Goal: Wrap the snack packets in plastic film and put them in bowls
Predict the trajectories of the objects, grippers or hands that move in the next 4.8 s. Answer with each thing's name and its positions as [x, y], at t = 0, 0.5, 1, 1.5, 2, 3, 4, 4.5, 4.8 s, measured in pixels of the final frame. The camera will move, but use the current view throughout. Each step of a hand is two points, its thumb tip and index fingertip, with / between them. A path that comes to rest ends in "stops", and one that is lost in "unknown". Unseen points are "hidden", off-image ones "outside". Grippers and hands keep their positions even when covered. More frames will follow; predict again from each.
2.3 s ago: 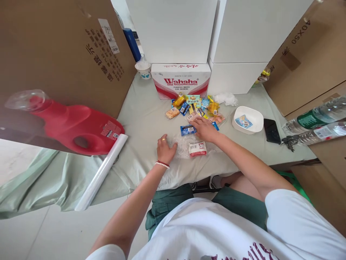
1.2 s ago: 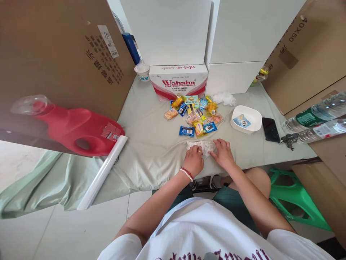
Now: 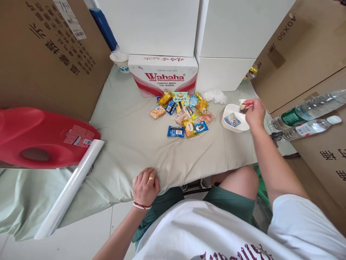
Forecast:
red and white snack packet: [246, 105] [235, 113] [235, 115] [244, 111] stops
clear plastic film piece: [245, 105] [235, 113] [235, 115] [244, 111] stops
clear plastic film piece: [209, 95] [209, 95] [209, 95] [209, 95] [213, 95] [200, 165] [189, 169] [191, 176] [181, 156]
left hand: [154, 176]/[158, 171] [153, 177]/[157, 172] [153, 177]/[158, 172] [153, 176]/[158, 172] [154, 176]/[158, 172] [202, 188]/[191, 158] [190, 164]/[184, 166] [178, 171]/[174, 173] [180, 169]/[176, 171]
right hand: [250, 105]/[246, 102] [239, 110]/[236, 107] [230, 121]/[228, 113] [230, 116]/[232, 107] [221, 100]/[221, 98] [207, 154]/[211, 154] [200, 166]/[203, 167] [213, 150]/[217, 147] [196, 160]/[196, 163]

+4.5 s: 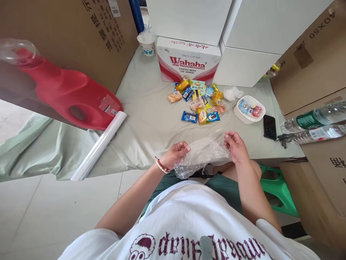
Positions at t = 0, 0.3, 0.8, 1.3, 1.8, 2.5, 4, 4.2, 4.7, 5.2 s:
clear plastic film piece: [203, 153] [194, 137] [199, 146] [194, 144] [201, 144] stops
yellow snack packet: [202, 116] [202, 116] [202, 116] [202, 116] [202, 116] hidden [197, 139] [198, 141] [203, 143] [203, 143]
mint green snack packet: [198, 86] [198, 86] [198, 86] [198, 86] [198, 86] [198, 86] [198, 86] [198, 86] [198, 86] [199, 110]
left hand: [191, 148]/[186, 150] [191, 148]/[187, 149] [194, 141]/[193, 147] [168, 134]/[168, 137] [181, 141]/[183, 135] [184, 143]/[183, 132] [181, 146]/[181, 135] [186, 147]/[191, 136] [183, 150]/[184, 135] [183, 150]/[185, 134]
right hand: [225, 136]/[227, 135] [209, 141]/[206, 145] [197, 145]/[200, 149] [217, 138]/[221, 140] [222, 142]/[223, 144] unknown

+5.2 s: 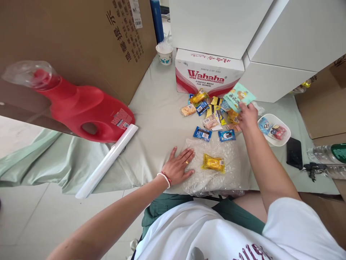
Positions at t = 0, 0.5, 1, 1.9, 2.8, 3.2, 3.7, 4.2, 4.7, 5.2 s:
clear plastic film piece: [214, 168] [213, 170] [211, 170] [212, 173] [221, 170] [224, 169] [217, 164] [212, 164] [216, 173] [211, 169]
mint green snack packet: [214, 127] [215, 159] [209, 154] [211, 167] [210, 167] [207, 161] [208, 159] [203, 158] [213, 163] [214, 163]
left hand: [193, 171]/[196, 153] [194, 170]/[196, 153] [194, 169]/[197, 153] [185, 171]/[192, 157] [203, 172]/[204, 171] [201, 166]/[202, 166] [201, 165]/[202, 159] [190, 157]/[194, 152] [195, 167]/[208, 163] [191, 159]/[186, 163]

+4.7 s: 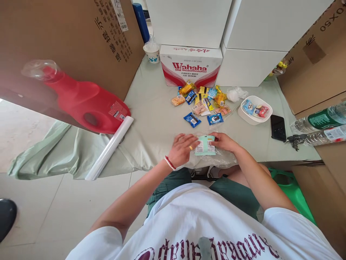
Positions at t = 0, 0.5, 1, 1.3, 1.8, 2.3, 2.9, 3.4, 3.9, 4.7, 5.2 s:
mint green snack packet: [205, 145] [206, 146] [207, 145] [205, 146] [212, 110] [207, 105] stops
left hand: [186, 147]/[197, 142] [183, 141]/[179, 146] [195, 146]/[194, 144] [185, 143]/[183, 144] [182, 140]/[182, 137] [178, 143]/[185, 140] [182, 149]/[185, 139] [199, 156]/[202, 152] [197, 156]/[203, 152] [191, 160]/[191, 163] [201, 137]/[199, 140]
right hand: [209, 144]/[206, 139] [212, 143]/[207, 133] [213, 143]/[210, 136] [212, 143]/[208, 135] [218, 109]/[217, 104] [215, 159]/[211, 154] [206, 154]/[202, 143] [205, 128]/[206, 119] [206, 149]/[203, 149] [208, 150]/[200, 143] [209, 145]/[203, 142]

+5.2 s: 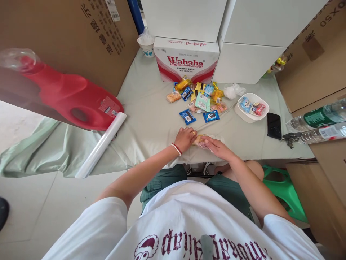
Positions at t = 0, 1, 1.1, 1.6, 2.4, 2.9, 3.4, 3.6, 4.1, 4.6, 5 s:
clear plastic film piece: [202, 142] [195, 142] [194, 142] [199, 140] [191, 136] [197, 130] [247, 115] stops
yellow snack packet: [200, 140] [193, 141] [191, 141] [196, 138] [190, 135] [197, 129] [247, 115] stops
clear plastic film piece: [231, 92] [231, 92] [231, 92] [231, 92] [231, 92] [231, 92] [231, 92] [231, 92] [229, 90] [207, 143] [205, 156]
crumpled plastic film wad: hidden hidden hidden hidden hidden hidden hidden hidden [230, 90] [207, 140] [192, 148]
left hand: [197, 135]/[195, 137] [189, 137]/[187, 135] [188, 138]/[185, 135] [196, 140]/[196, 141] [193, 150]/[200, 146] [167, 151]/[170, 148] [168, 153]/[172, 148] [167, 154]/[171, 149] [168, 154]/[171, 149] [184, 155]/[182, 145] [199, 151]/[197, 145]
right hand: [204, 143]/[198, 139] [200, 140]/[196, 135] [197, 143]/[193, 139] [199, 142]/[193, 139] [194, 133]/[192, 136] [202, 132]/[198, 126] [246, 109]/[248, 107] [243, 108]/[247, 106] [231, 96]/[230, 94] [213, 146]/[214, 145] [214, 153]/[213, 152]

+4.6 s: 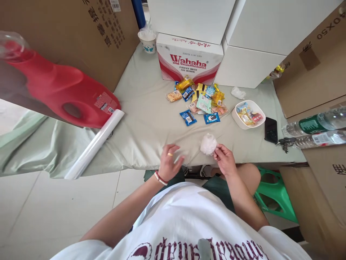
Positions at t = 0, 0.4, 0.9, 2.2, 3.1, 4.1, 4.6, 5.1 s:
clear plastic film piece: [209, 145] [206, 159] [216, 158] [204, 149] [202, 153] [199, 143] [199, 147] [196, 147]
crumpled plastic film wad: [208, 142] [193, 150] [203, 98] [210, 108] stops
left hand: [184, 156]/[182, 147] [200, 153]/[198, 147] [217, 103]/[203, 84] [197, 141]/[192, 141] [187, 132]/[182, 135] [180, 125]/[178, 131] [188, 132]/[186, 136] [182, 133]/[178, 138]
right hand: [215, 148]/[215, 147] [215, 156]/[214, 154] [228, 155]/[229, 153] [214, 151]/[213, 151] [219, 143]/[218, 143] [209, 154]/[208, 153] [214, 154]/[211, 154] [201, 155]/[201, 144]

